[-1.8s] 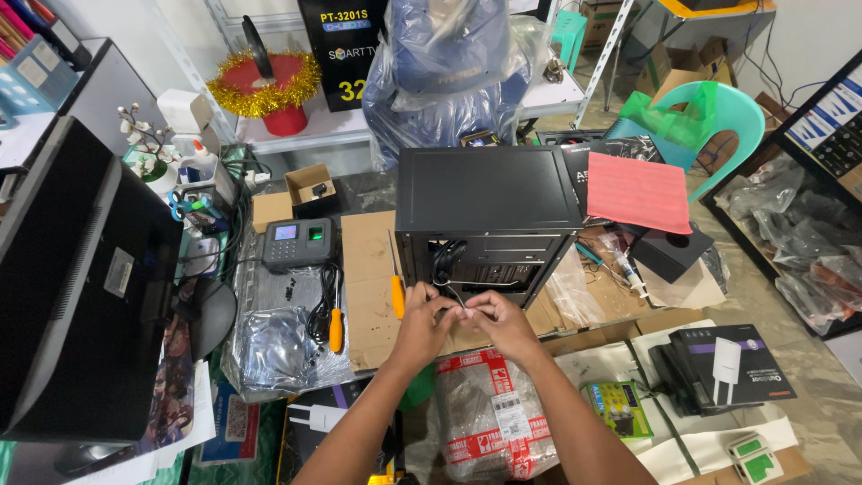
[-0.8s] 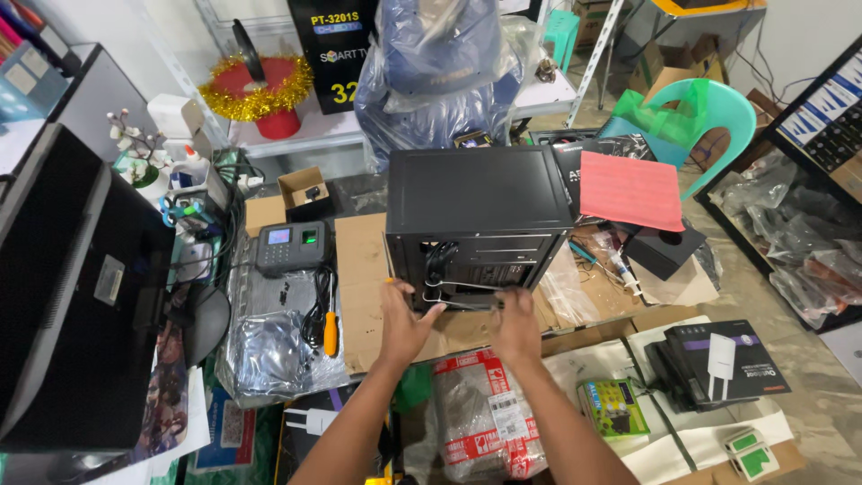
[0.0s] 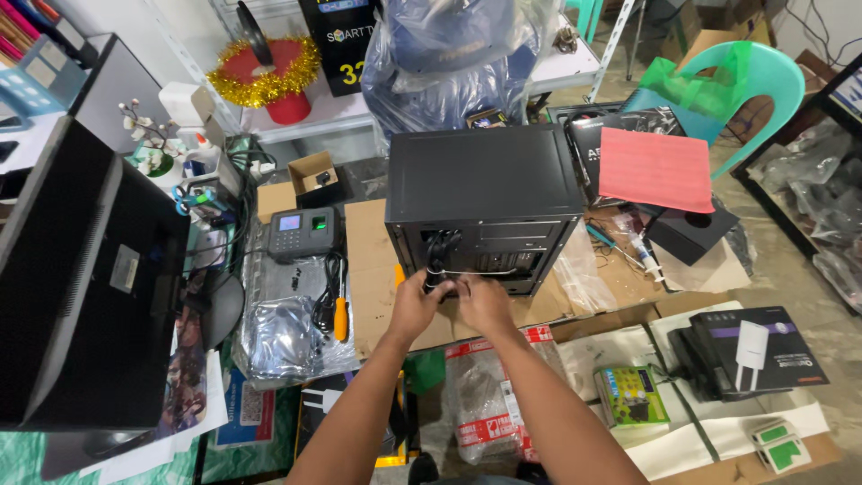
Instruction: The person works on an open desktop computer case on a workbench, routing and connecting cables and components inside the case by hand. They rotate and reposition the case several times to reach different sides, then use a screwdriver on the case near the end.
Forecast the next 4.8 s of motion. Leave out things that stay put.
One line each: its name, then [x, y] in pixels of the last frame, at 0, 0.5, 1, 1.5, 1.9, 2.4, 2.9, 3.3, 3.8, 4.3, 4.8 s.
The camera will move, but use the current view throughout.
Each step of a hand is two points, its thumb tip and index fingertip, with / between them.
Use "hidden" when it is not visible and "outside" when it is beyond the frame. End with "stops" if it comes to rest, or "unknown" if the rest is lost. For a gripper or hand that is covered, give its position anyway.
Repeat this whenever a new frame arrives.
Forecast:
bundle of black cables: [436, 259] [436, 259] [438, 255] [437, 255] [434, 256] [421, 272] stops
left hand: [449, 285]/[444, 276] [442, 288]/[433, 291] [441, 276]/[430, 271] [450, 268]/[422, 254] [442, 273]/[421, 269] [423, 312]/[417, 308] [426, 296]/[422, 292] [420, 302]/[417, 300] [413, 310]/[410, 303] [435, 339]/[421, 323] [554, 321]/[573, 335]
right hand: [458, 282]/[459, 280] [473, 279]/[474, 280] [469, 291]/[473, 285] [455, 276]/[455, 270] [467, 280]/[458, 270] [575, 312]/[586, 313] [577, 326]/[579, 333] [583, 327]/[585, 328] [574, 334]/[576, 336] [584, 343]/[591, 343] [574, 340]/[580, 340]

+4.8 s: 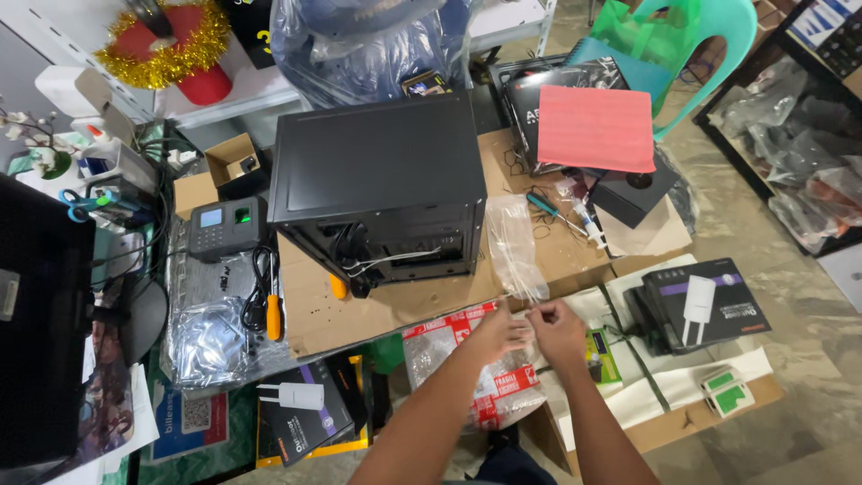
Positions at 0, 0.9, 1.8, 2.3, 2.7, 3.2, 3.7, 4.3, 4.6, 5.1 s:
white zip tie: [524, 291] [517, 287] [449, 306] [425, 284] [427, 285] [422, 276] [408, 274] [394, 272] [395, 277] [396, 281]
bundle of black cables: [352, 257] [352, 257] [374, 252] [372, 255] [364, 261] [366, 255] [367, 257] stops
clear plastic bag of zip ties: [515, 248] [510, 224] [514, 243] stops
left hand: [509, 292]/[530, 304] [514, 324]/[524, 336] [396, 270]/[384, 266] [392, 283]/[387, 272] [385, 302]/[381, 280] [384, 275]/[383, 274] [386, 276]/[385, 272] [396, 279]/[385, 267] [366, 280]/[383, 267] [383, 263]/[387, 260]
right hand: [530, 309]/[537, 308] [519, 299]/[522, 298] [458, 328]/[455, 327] [444, 299]/[442, 293] [446, 300]/[442, 293] [437, 292]/[440, 288] [426, 283]/[425, 280] [415, 274]/[407, 262] [406, 286]/[405, 266] [401, 285]/[402, 268]

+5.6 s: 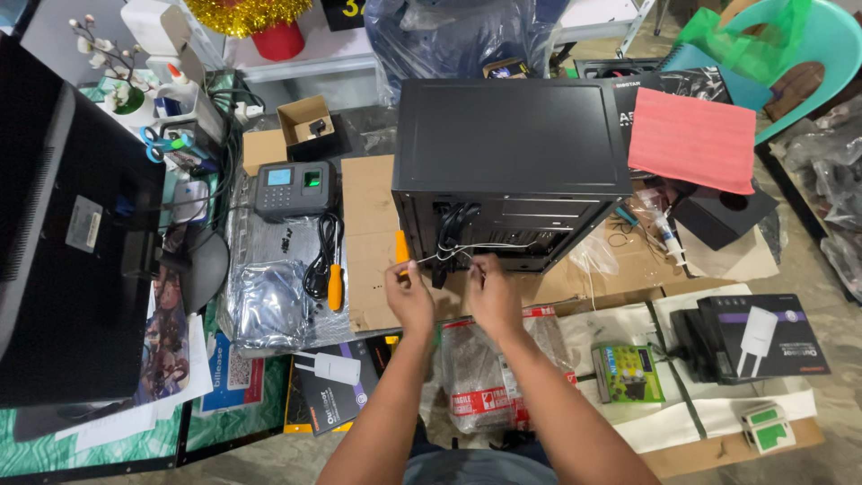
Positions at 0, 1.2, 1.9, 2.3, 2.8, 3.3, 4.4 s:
white zip tie: [434, 257] [461, 263] [459, 259] [458, 260] [458, 260] [455, 259] [452, 272]
left hand: [412, 257]/[410, 259] [447, 286]/[458, 282] [453, 276]/[450, 270] [455, 277]/[450, 270] [452, 282]/[462, 275] [461, 283]/[462, 273] [455, 274]/[440, 260]

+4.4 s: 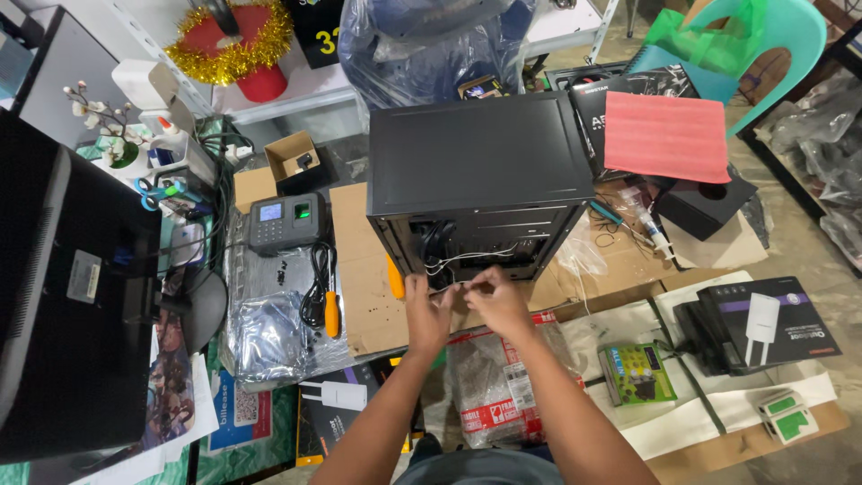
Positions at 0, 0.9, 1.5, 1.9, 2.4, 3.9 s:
right hand: [470, 291]/[475, 283] [456, 277]/[454, 273] [461, 276]/[461, 273] [461, 273]/[460, 269] [464, 280]/[463, 279] [459, 280]/[456, 267]

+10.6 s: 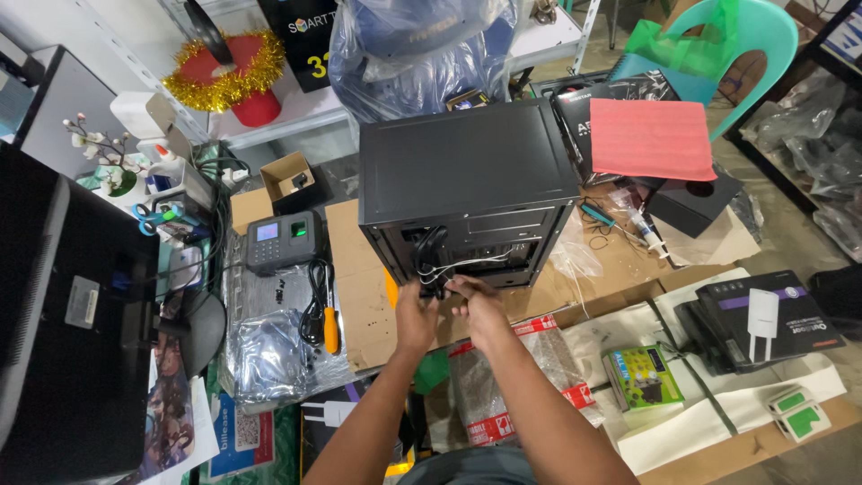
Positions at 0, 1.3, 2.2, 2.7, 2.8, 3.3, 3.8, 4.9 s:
bundle of black cables: [430, 264] [429, 261] [423, 254] stops
left hand: [440, 298]/[426, 278] [444, 290]/[428, 274] [438, 285]/[398, 271] [432, 265]/[394, 252] [432, 265]/[393, 254] [435, 266]/[386, 246] [438, 284]/[384, 252] [432, 284]/[387, 252]
right hand: [458, 280]/[453, 277] [453, 281]/[448, 278] [467, 272]/[467, 273] [439, 283]/[443, 273] [441, 279]/[442, 271] [450, 269]/[455, 270] [451, 274]/[452, 277] [463, 276]/[467, 283]

